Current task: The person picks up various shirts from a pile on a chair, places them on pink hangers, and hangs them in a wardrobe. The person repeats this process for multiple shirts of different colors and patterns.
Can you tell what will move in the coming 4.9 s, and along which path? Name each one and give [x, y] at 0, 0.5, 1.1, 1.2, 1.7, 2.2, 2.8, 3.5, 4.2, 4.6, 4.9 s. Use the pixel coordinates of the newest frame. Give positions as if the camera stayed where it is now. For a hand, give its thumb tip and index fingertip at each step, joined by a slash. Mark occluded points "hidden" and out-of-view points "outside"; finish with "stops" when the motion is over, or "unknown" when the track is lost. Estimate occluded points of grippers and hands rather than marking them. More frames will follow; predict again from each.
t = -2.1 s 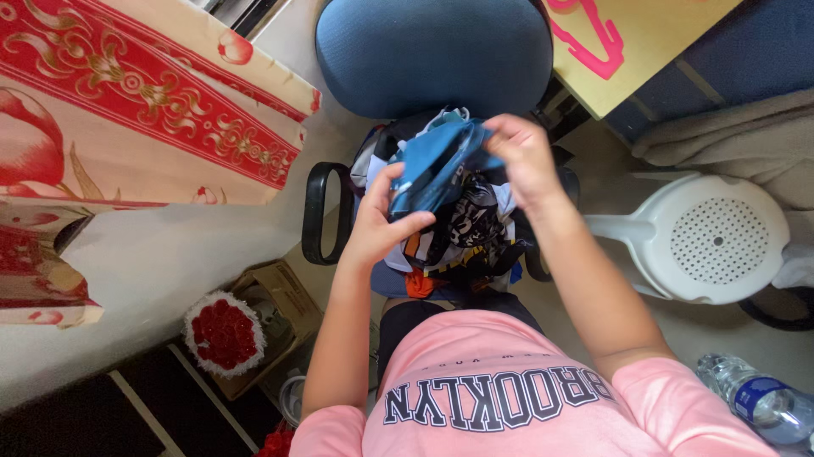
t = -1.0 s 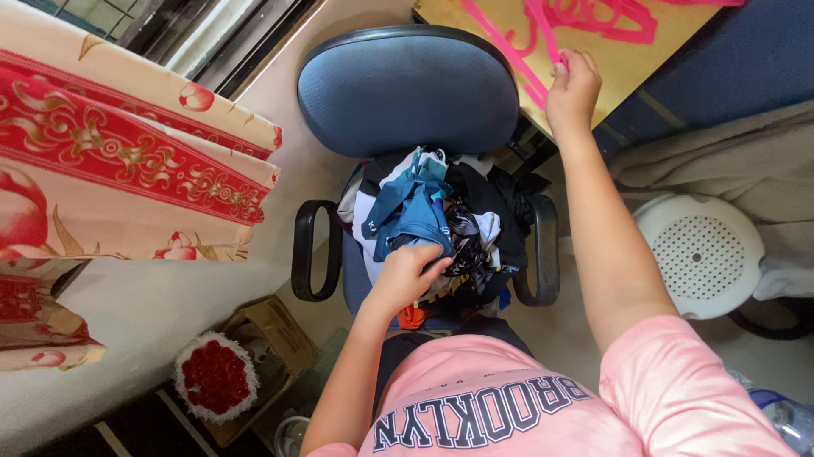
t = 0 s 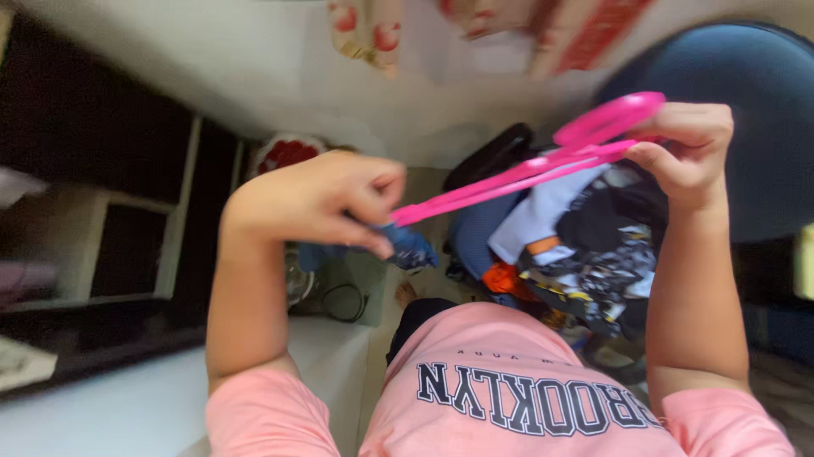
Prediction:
blue printed long-sleeve shirt: [394, 248] [246, 256] [220, 205] [212, 202] [234, 239] [318, 214] [401, 288] [427, 308] [380, 309] [384, 282] [394, 309]
pink plastic hanger: [541, 168] [400, 168] [387, 158] [401, 150] [330, 175] [361, 203] [395, 259] [420, 287] [411, 275] [419, 273] [425, 273]
dark blue strap: hidden hidden hidden hidden hidden [455, 270] [455, 270] [470, 274] [442, 253] [580, 225] [588, 234]
left hand: [377, 261]/[354, 220] [253, 219]/[257, 197] [245, 198]/[236, 169] [238, 192]/[229, 166] [291, 216]/[287, 192] [326, 204]/[311, 183] [394, 292]/[388, 282] [416, 308]/[414, 306] [400, 303]/[397, 295] [399, 303]/[394, 292] [397, 293]/[391, 282]
right hand: [621, 150]/[628, 144] [452, 174]/[464, 177] [434, 177]/[451, 180] [445, 176]/[463, 181] [377, 210]/[381, 216] [417, 233]/[431, 227] [433, 311]/[438, 296] [452, 296]/[455, 280] [453, 271]/[452, 268] [603, 235]/[605, 228] [566, 250]/[569, 240]

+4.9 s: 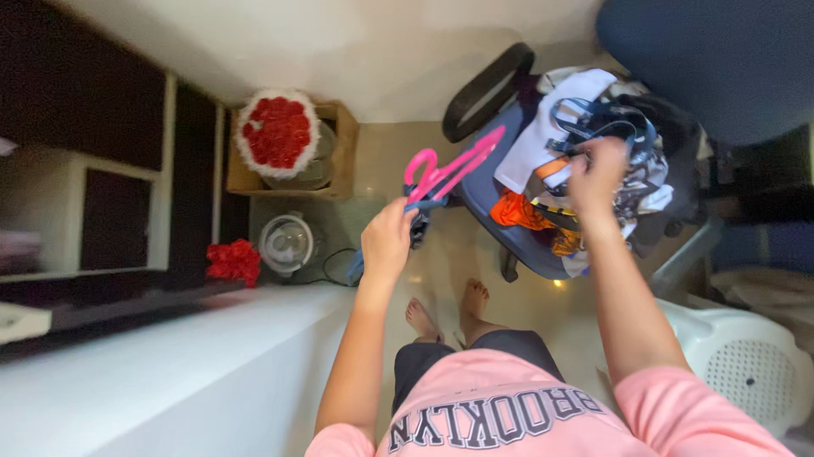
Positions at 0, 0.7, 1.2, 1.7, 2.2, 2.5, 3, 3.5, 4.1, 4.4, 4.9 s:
blue printed long-sleeve shirt: [410, 228] [358, 263] [350, 229] [338, 196] [386, 227] [297, 222] [395, 225] [427, 218] [436, 197] [394, 154] [259, 151]
pink plastic hanger: [443, 178] [275, 242] [231, 245] [121, 158] [247, 167] [176, 178] [315, 205] [375, 210] [377, 172] [303, 118] [155, 132]
left hand: [412, 211]/[405, 201] [278, 232]/[276, 261] [267, 218]/[234, 205] [227, 113]/[224, 121] [303, 129]/[318, 137] [243, 61]/[284, 107] [322, 211]/[324, 178] [372, 159]/[379, 171] [369, 186]/[361, 175] [306, 148]/[297, 126] [238, 157]/[217, 129]
right hand: [576, 161]/[579, 149] [436, 214]/[429, 199] [468, 164]/[461, 157] [458, 189]/[451, 158] [366, 182]/[372, 164] [310, 180]/[302, 106] [454, 175]/[481, 161] [456, 204]/[508, 197] [497, 163]/[505, 143] [489, 64]/[490, 49] [265, 214]/[264, 184]

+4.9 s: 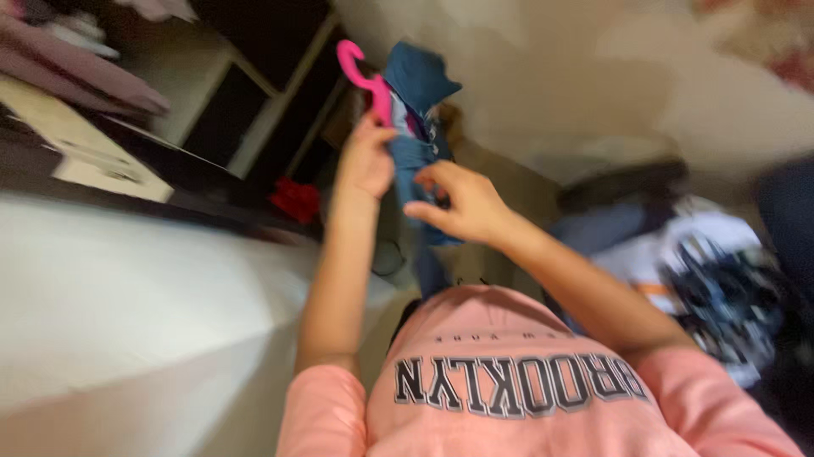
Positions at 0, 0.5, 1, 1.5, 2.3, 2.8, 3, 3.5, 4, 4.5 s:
blue printed long-sleeve shirt: [417, 140] [338, 71] [357, 7] [277, 19] outside outside outside outside stops
pink plastic hanger: [378, 95] outside outside outside hidden hidden hidden outside hidden hidden
left hand: [395, 134]/[391, 100] [308, 17]/[318, 18] outside/[216, 4] [111, 31]/[121, 28] outside outside outside outside [27, 39]/[21, 44] [345, 103]/[345, 102]
right hand: [414, 208]/[424, 179] [396, 69]/[397, 70] outside outside outside outside outside outside [86, 1]/outside [366, 73]/[362, 59]

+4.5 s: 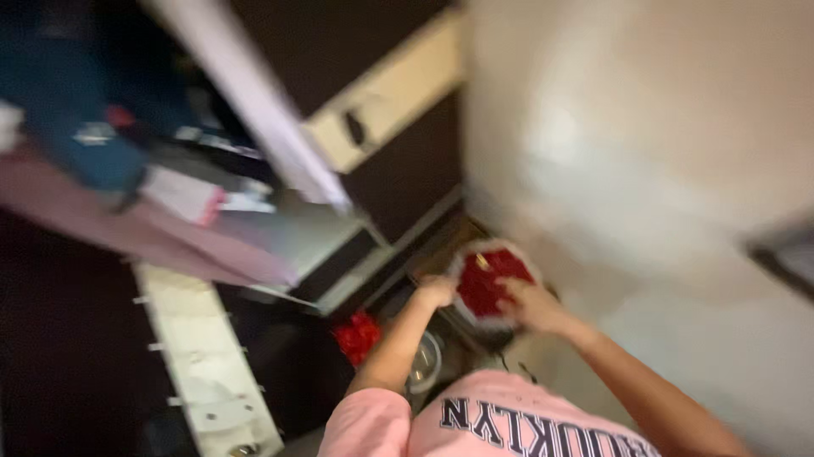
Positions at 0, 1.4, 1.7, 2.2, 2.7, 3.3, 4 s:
left hand: [456, 294]/[454, 287] outside outside outside outside outside outside
right hand: [500, 304]/[497, 282] outside outside outside unknown

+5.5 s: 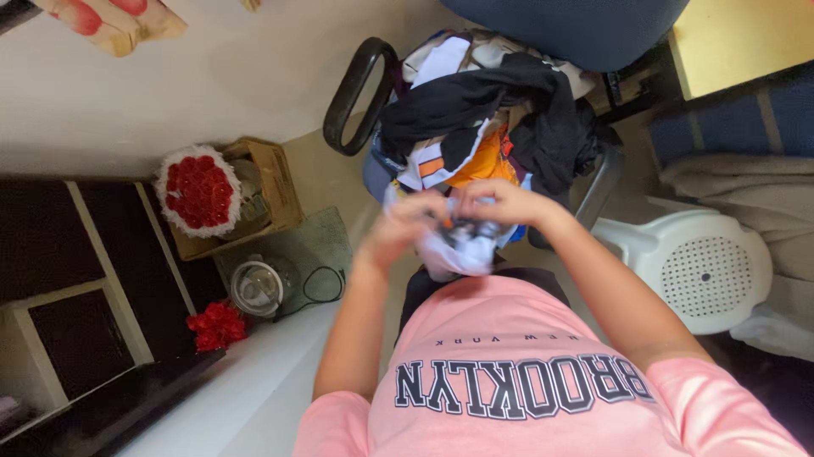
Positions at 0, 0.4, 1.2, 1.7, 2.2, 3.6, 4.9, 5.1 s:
white, black and orange patterned shirt: [455, 241] [358, 241] [383, 253] [631, 181] [684, 134] [703, 113] [574, 96] [549, 108]
left hand: [422, 225]/[439, 228] [292, 205]/[318, 219] [279, 211]/[324, 227] [582, 180]/[584, 102] [606, 113]/[597, 127] [636, 140]/[590, 130] [596, 144]/[585, 105] [516, 135]/[505, 100]
right hand: [469, 210]/[466, 208] [403, 238]/[387, 218] [451, 233]/[444, 212] [714, 135]/[688, 114] outside/[781, 73] [781, 75]/[746, 80] outside outside

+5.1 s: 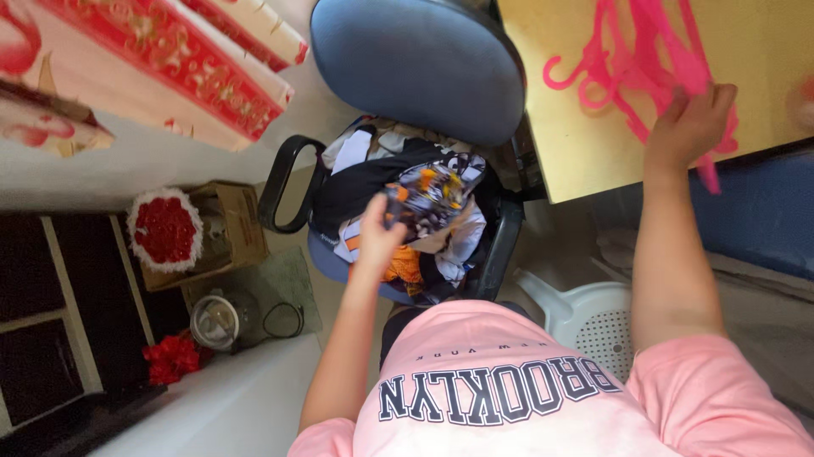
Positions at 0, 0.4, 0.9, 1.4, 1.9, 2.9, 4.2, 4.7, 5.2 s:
white, black and orange patterned shirt: [432, 203] [370, 223] [226, 336] outside outside outside outside outside outside
pink plastic hanger: [680, 70] [495, 190] [333, 297] [160, 385] [48, 446] outside outside outside outside
left hand: [403, 225]/[394, 194] [308, 234]/[303, 214] [165, 352]/[140, 308] outside outside outside outside outside outside
right hand: [676, 107]/[690, 95] [526, 194]/[519, 188] [348, 305]/[340, 290] [169, 399]/[170, 388] [77, 402]/[74, 387] outside outside outside outside

